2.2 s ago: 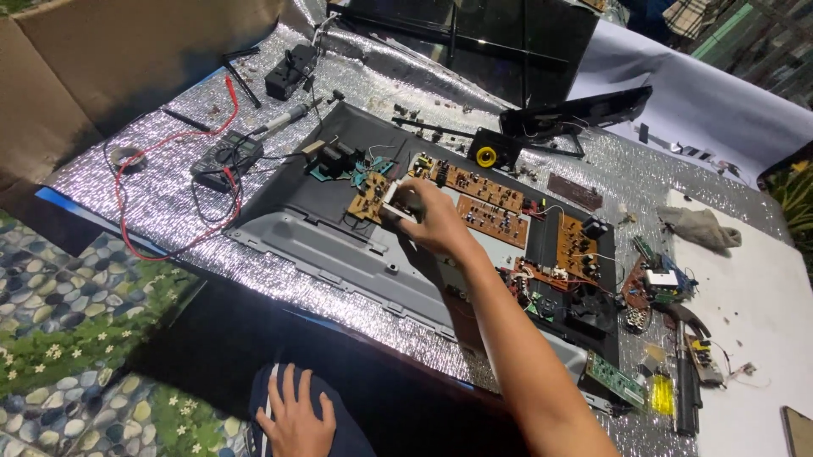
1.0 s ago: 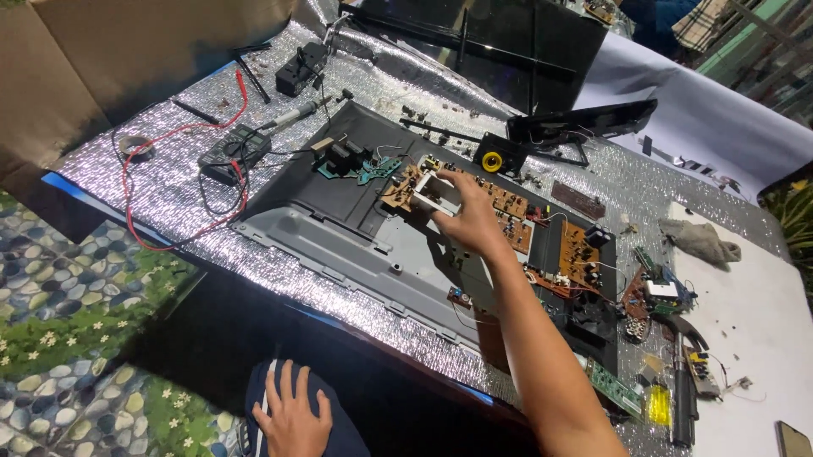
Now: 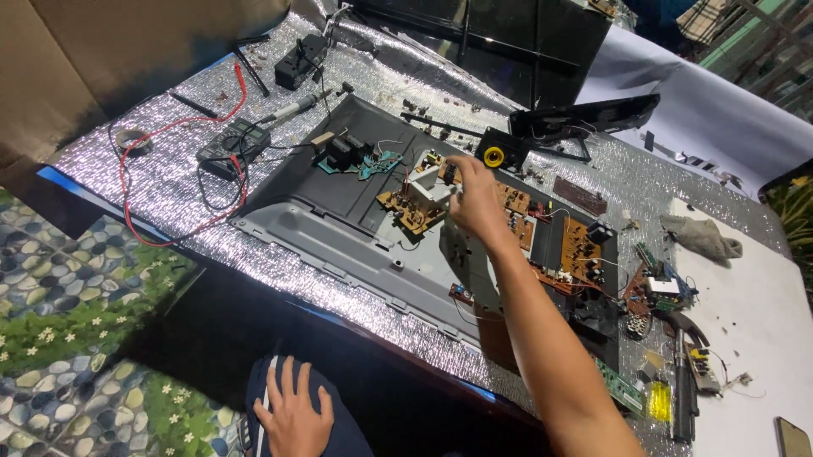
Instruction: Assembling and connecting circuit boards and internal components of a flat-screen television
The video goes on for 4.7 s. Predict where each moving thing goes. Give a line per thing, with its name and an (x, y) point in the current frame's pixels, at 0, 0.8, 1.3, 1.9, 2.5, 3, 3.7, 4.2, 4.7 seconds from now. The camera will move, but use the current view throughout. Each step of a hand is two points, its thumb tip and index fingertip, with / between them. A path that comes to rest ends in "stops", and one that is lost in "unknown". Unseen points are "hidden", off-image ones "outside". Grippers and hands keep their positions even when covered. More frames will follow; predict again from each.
brown circuit board with silver heatsink: (418, 203) (405, 207) (400, 216) (399, 223) (398, 227) (392, 243) stops
teal circuit board with black capacitors: (352, 156) (352, 156) (352, 156) (352, 156) (352, 156) (352, 156) (339, 174) (333, 179) (338, 183)
right hand: (454, 203)/(446, 164) (413, 213)/(420, 191) (419, 220)/(420, 197) (424, 232)/(414, 207) (424, 236)/(413, 213) (413, 224)/(423, 178) (341, 178)/(349, 151) (340, 185)/(346, 156) (344, 189)/(350, 161)

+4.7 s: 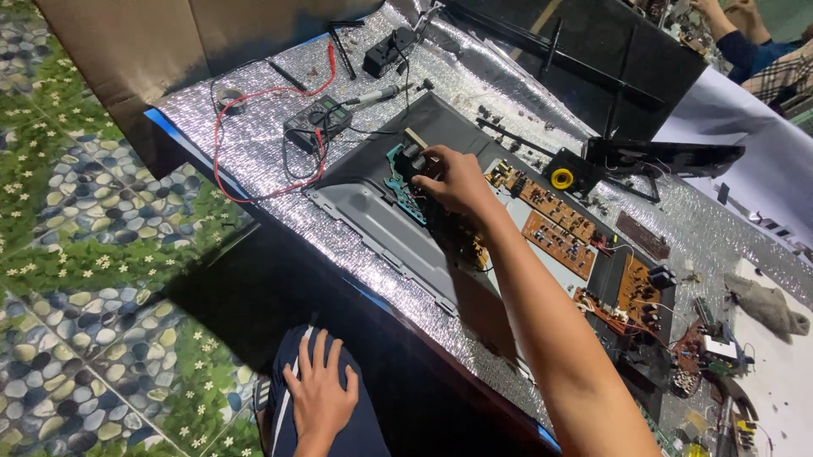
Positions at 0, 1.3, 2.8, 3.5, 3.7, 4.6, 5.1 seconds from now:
left hand: (349, 369)/(340, 342) (353, 368)/(342, 341) (351, 368)/(342, 341) (342, 359)/(341, 333) (372, 318)/(365, 290) (340, 364)/(318, 337) (339, 363)/(320, 337)
right hand: (412, 181)/(422, 155) (460, 222)/(467, 195) (410, 205)/(420, 192) (418, 201)/(416, 199) (422, 192)/(423, 196) (438, 202)/(457, 203) (442, 194)/(445, 189)

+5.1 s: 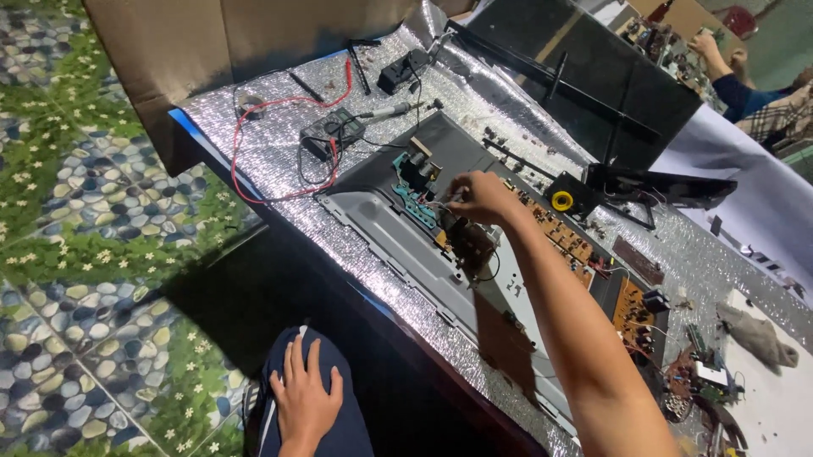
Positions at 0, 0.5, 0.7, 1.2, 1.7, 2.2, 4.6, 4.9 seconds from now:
left hand: (335, 370)/(317, 343) (335, 371)/(317, 343) (335, 371)/(317, 343) (341, 319)/(337, 293) (413, 210)/(429, 186) (410, 213)/(421, 191) unknown
right hand: (446, 208)/(449, 203) (431, 209)/(436, 203) (434, 209)/(433, 206) (445, 202)/(441, 198) (442, 198)/(445, 192) (453, 203)/(451, 202) (737, 453)/(742, 439) (702, 413)/(705, 394)

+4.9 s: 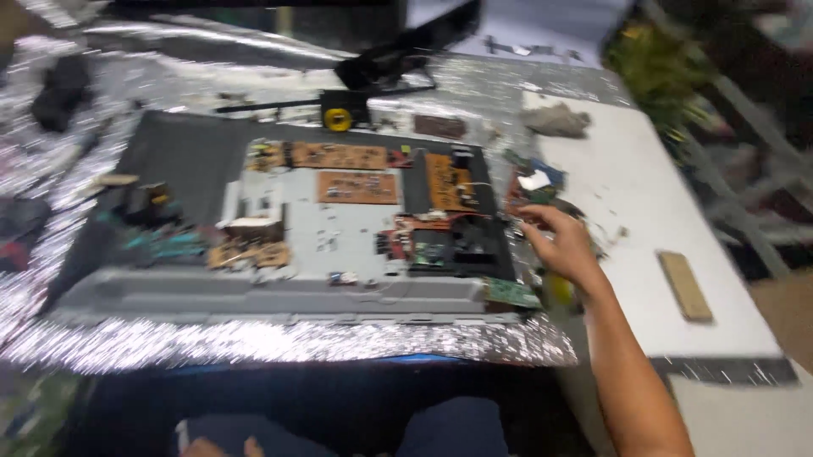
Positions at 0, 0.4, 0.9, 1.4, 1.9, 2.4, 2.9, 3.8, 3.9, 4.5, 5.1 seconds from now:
teal circuit board with black capacitors: (147, 222) (147, 222) (147, 222) (132, 227) (128, 228) (136, 229) (146, 230) (140, 233) (141, 234) (141, 234) (128, 237)
right hand: (522, 228)/(518, 211) (284, 255)/(270, 218) (154, 255)/(138, 184) (138, 265)/(130, 197) (134, 267)/(131, 196) (171, 245)/(189, 228) (175, 220)/(150, 206) (155, 236)/(138, 200) (156, 236)/(137, 200) (161, 236)/(146, 205) (151, 246)/(148, 194)

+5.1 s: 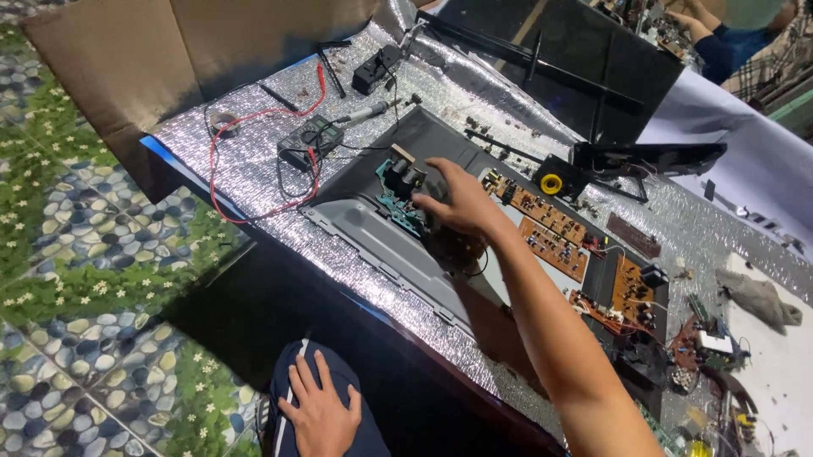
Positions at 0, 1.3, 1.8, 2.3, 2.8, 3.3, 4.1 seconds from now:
right hand: (414, 202)/(426, 165) (488, 254)/(482, 214) (489, 255)/(486, 230) (484, 255)/(485, 233) (475, 241)/(485, 203) (414, 222)/(421, 199) (417, 204)/(421, 195)

